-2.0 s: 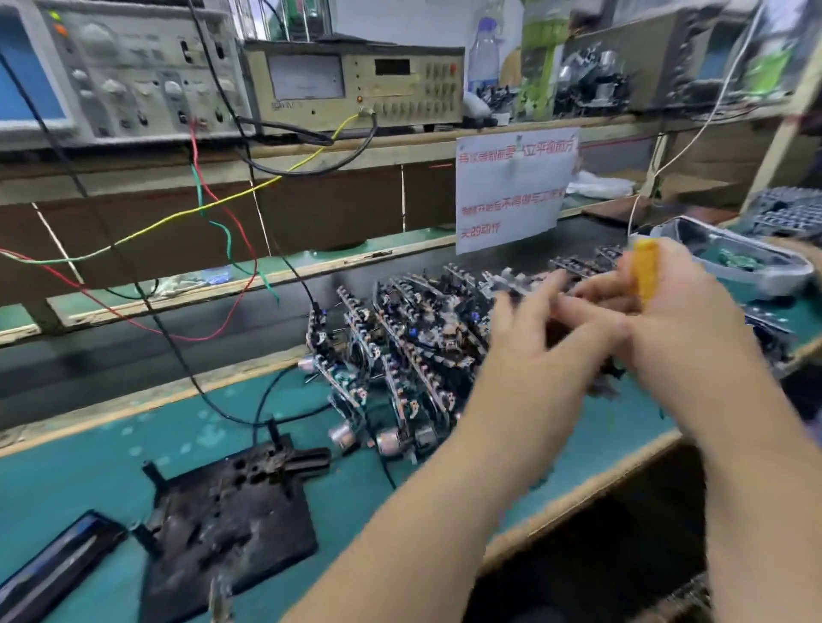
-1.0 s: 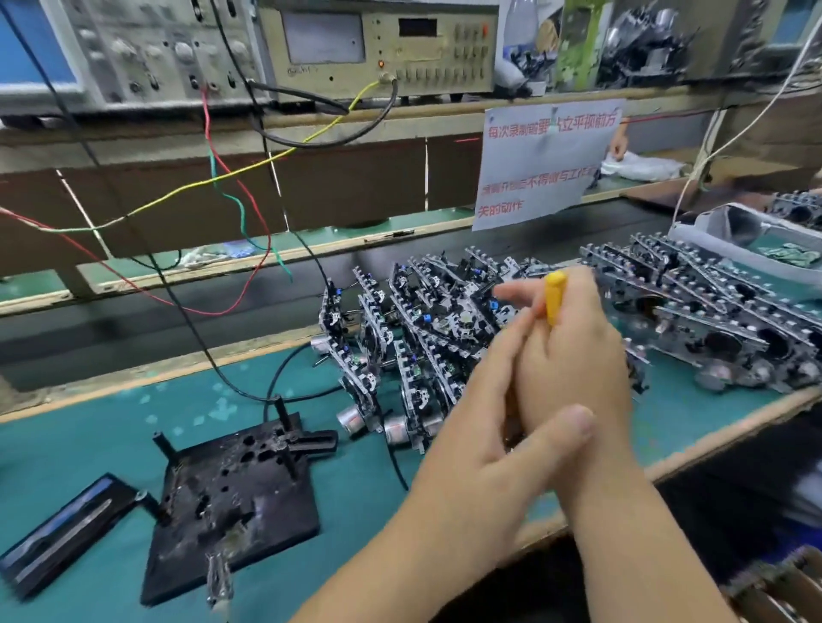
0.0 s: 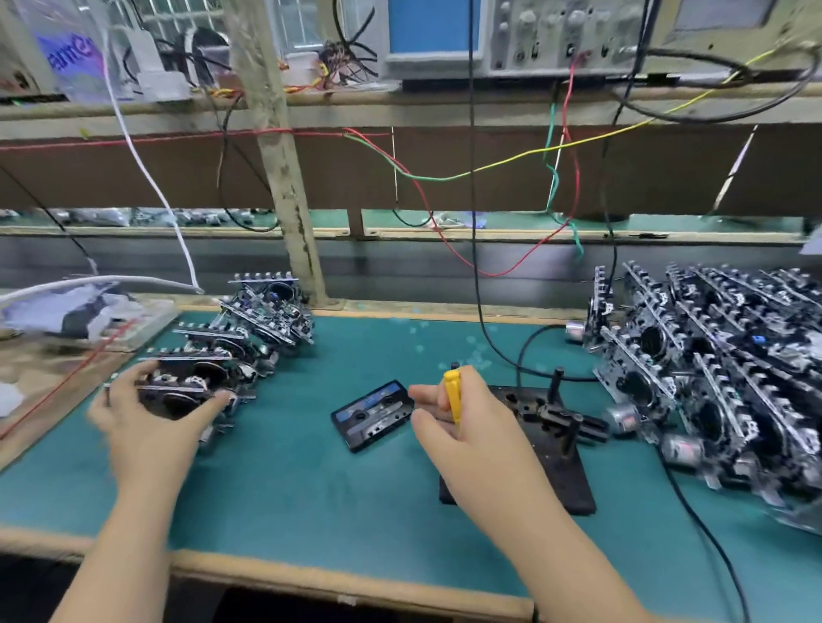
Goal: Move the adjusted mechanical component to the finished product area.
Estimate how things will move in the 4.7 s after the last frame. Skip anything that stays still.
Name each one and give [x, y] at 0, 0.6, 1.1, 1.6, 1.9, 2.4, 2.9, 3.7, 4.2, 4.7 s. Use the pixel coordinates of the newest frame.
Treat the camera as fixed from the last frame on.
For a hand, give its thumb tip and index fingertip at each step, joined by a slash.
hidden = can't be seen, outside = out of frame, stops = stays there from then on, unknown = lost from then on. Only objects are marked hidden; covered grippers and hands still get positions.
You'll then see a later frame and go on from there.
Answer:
yellow-handled screwdriver: [453, 393] [476, 347] [533, 352] [567, 348] [577, 353] [587, 369] [595, 365] [592, 370] [624, 382] [629, 377]
metal cassette deck mechanism: [186, 397] [402, 371] [501, 392] [510, 397] [520, 405] stops
black cassette tape with blue label: [374, 414] [374, 414] [374, 414] [374, 414] [387, 406] [525, 367] [527, 368] [509, 369] stops
metal test connector with black cable: [527, 513] [527, 513] [527, 513] [527, 513] [527, 513] [527, 513] [527, 513] [526, 447] [526, 452] [524, 454]
left hand: [226, 396]/[161, 361] [465, 414]/[405, 299] [466, 424]/[458, 310] [463, 424]/[455, 338] [387, 440]/[381, 379] [501, 381]/[515, 368] [491, 413]/[516, 373] [531, 452]/[517, 383] [538, 450]/[521, 383] [524, 447]/[518, 381]
right hand: [417, 409]/[439, 416] [401, 407]/[446, 355] [512, 430]/[535, 374] [558, 443]/[560, 366] [558, 443]/[564, 361] [551, 431]/[567, 385] [538, 366]/[565, 368] [541, 364]/[560, 370] [568, 377]/[580, 374] [600, 397]/[598, 390]

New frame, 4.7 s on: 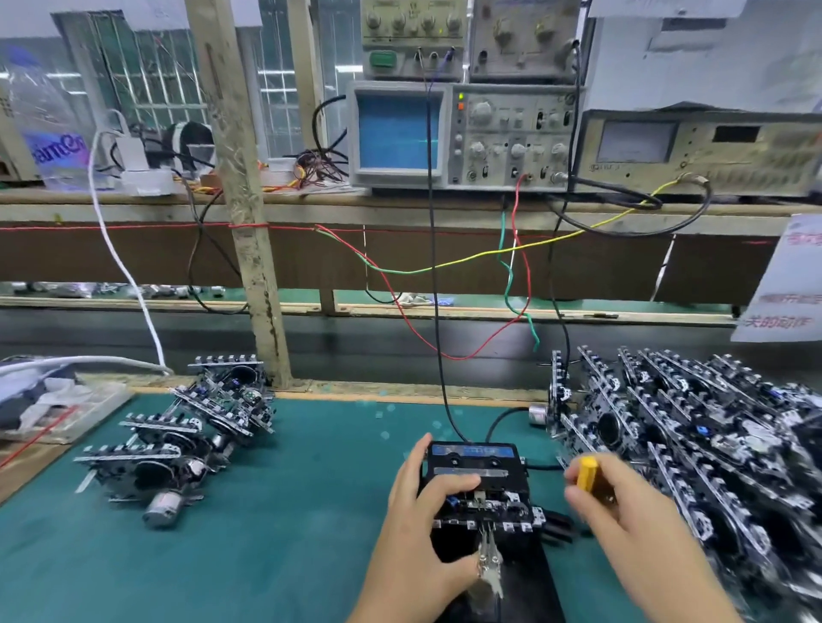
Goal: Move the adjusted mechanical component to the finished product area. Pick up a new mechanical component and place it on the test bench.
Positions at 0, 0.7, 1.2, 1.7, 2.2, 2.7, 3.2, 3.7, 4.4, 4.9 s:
yellow-handled screwdriver: [587, 474] [563, 487] [565, 492] [563, 492] [567, 490] [549, 483] [555, 501] [547, 517] [549, 528] [549, 529]
metal test connector with black cable: [489, 565] [491, 561] [490, 560] [489, 558] [490, 560] [490, 557] [491, 559] [493, 592] outside outside
left hand: [491, 554]/[481, 479] [487, 557]/[482, 484] [490, 554]/[484, 486] [491, 555]/[483, 484] [493, 556]/[483, 486] [490, 544]/[481, 474] [483, 557]/[477, 483] [484, 563]/[475, 482] [476, 552]/[475, 511] [473, 549]/[470, 500]
right hand: [563, 495]/[559, 489] [544, 489]/[520, 480] [546, 492]/[520, 478] [545, 492]/[520, 479] [548, 493]/[537, 497] [526, 480]/[501, 485] [534, 497]/[513, 489] [501, 540]/[525, 520] [506, 537]/[529, 531] [505, 541]/[529, 530]

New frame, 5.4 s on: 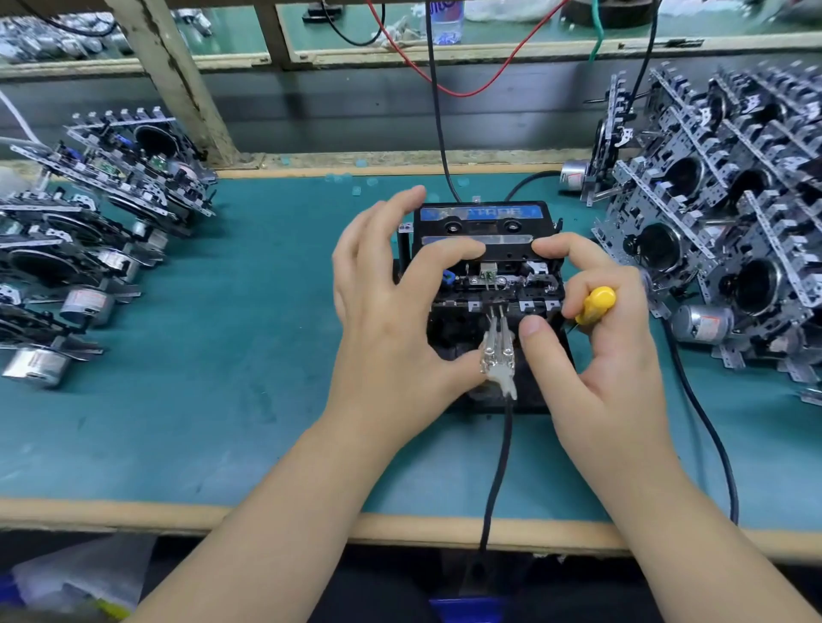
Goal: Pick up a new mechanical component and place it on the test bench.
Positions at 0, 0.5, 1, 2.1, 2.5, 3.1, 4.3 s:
yellow-handled screwdriver: [596, 306] [610, 291] [615, 102] [573, 123] [564, 122] [561, 121] [540, 121]
right hand: [530, 320]/[562, 305] [565, 302]/[570, 306] [556, 102]/[563, 127] [513, 174]/[549, 91] [514, 166]/[543, 91] [506, 167]/[541, 90] [473, 171]/[503, 63]

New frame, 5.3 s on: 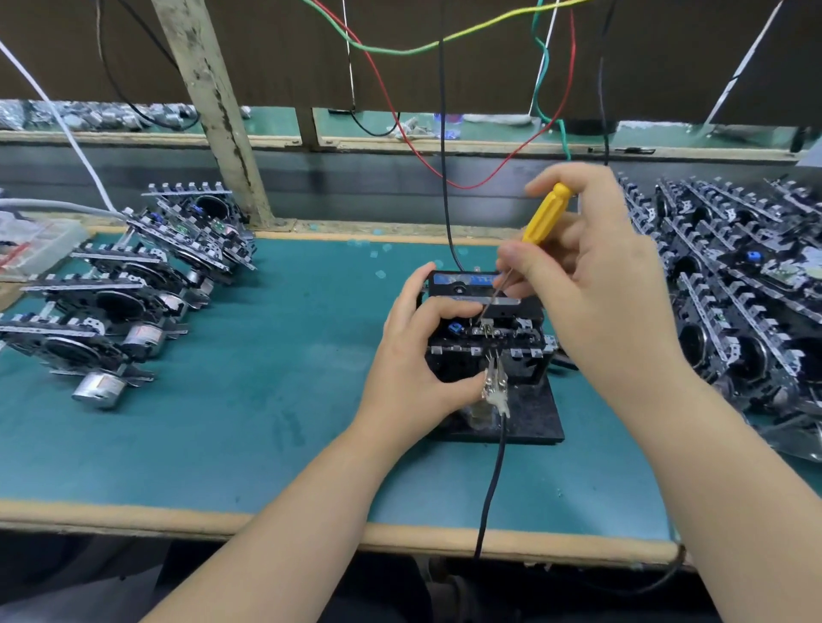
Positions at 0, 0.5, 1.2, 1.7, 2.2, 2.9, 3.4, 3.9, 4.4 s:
yellow-handled screwdriver: [545, 217] [541, 220] [534, 221] [519, 208] [517, 214] [519, 220] [532, 215] [531, 221] [528, 221]
right hand: [507, 246]/[526, 197] [506, 246]/[529, 206] [499, 246]/[523, 207] [502, 225]/[490, 187] [491, 229]/[499, 212] [495, 255]/[505, 208] [499, 247]/[515, 188] [501, 250]/[516, 205] [496, 251]/[514, 209]

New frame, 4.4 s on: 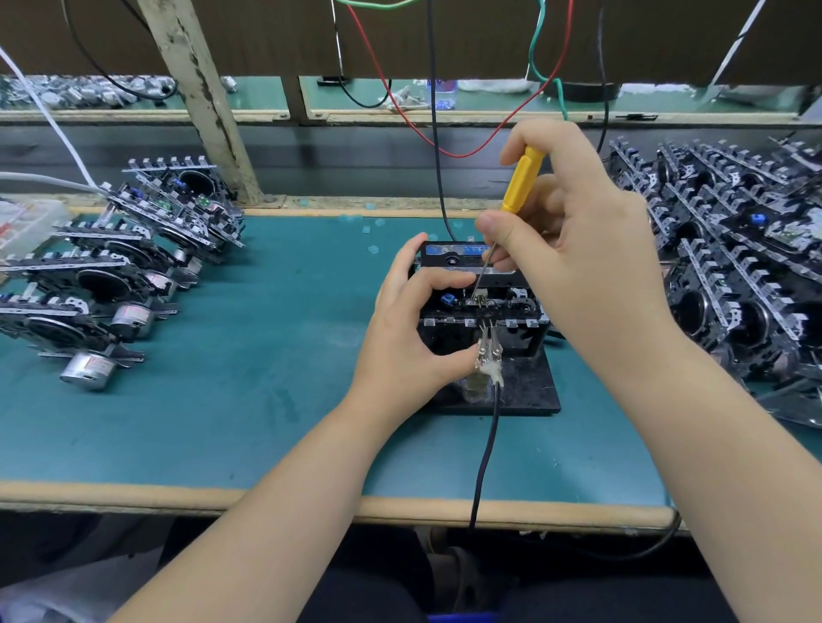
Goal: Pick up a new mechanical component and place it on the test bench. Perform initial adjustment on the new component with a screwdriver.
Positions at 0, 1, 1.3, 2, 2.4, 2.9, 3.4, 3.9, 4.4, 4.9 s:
yellow-handled screwdriver: [521, 181] [506, 172] [498, 171] [503, 174] [559, 284] [566, 290] [566, 292] [568, 294] stops
left hand: [484, 349]/[476, 282] [485, 349]/[477, 284] [484, 349]/[477, 285] [494, 348]/[476, 278] [496, 354]/[479, 282] [493, 360]/[484, 287] [498, 363]/[484, 286] [506, 369]/[487, 288] [491, 360]/[483, 287] [500, 365]/[488, 287]
right hand: [489, 215]/[507, 169] [477, 183]/[481, 165] [476, 186]/[478, 145] [470, 195]/[487, 179] [543, 271]/[517, 270] [531, 330]/[530, 272] [518, 331]/[534, 269] stops

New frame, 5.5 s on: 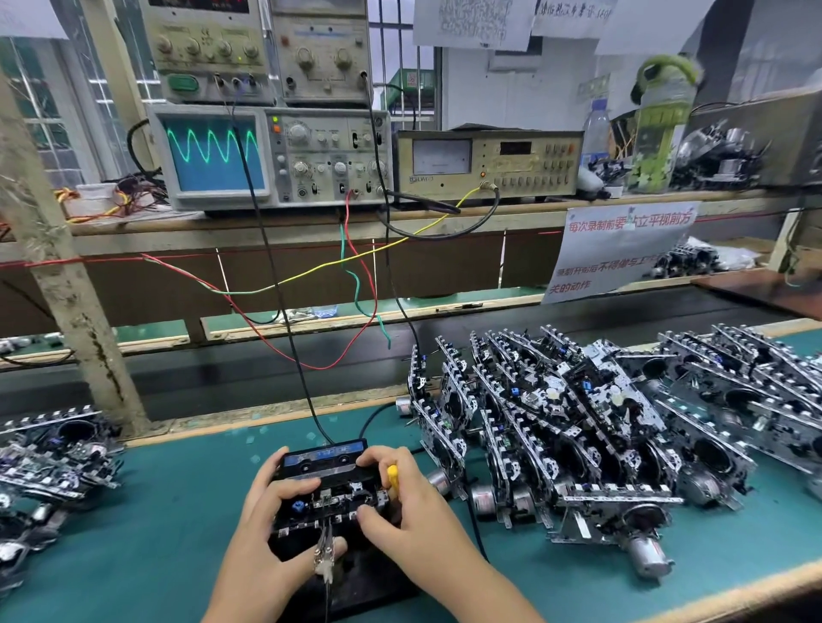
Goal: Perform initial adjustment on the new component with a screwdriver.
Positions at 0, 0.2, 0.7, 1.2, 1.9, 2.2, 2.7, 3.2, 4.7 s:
yellow-handled screwdriver: [393, 477] [393, 479] [429, 482] [471, 457] [405, 465] [404, 465] [410, 459] [410, 463] [381, 459]
metal cassette deck mechanism: [327, 504] [327, 504] [327, 504] [351, 496] [243, 505] [238, 506] [242, 509] [243, 509] [346, 497]
black cassette tape with blue label: [324, 465] [324, 465] [324, 465] [354, 459] hidden hidden hidden hidden [339, 462]
metal test connector with black cable: [325, 556] [324, 556] [324, 556] outside stops
left hand: [353, 551]/[328, 486] [352, 558]/[327, 488] [346, 558]/[326, 484] [380, 519]/[374, 434] [213, 452]/[279, 442] [224, 481]/[254, 422] [234, 491]/[251, 420] [240, 497]/[251, 423] [360, 521]/[350, 409]
right hand: [355, 510]/[361, 478] [358, 506]/[362, 478] [415, 482]/[414, 486] [456, 451]/[450, 458] [392, 453]/[386, 471] [385, 450]/[386, 478] [394, 448]/[393, 458] [396, 452]/[393, 467] [376, 511]/[358, 431]

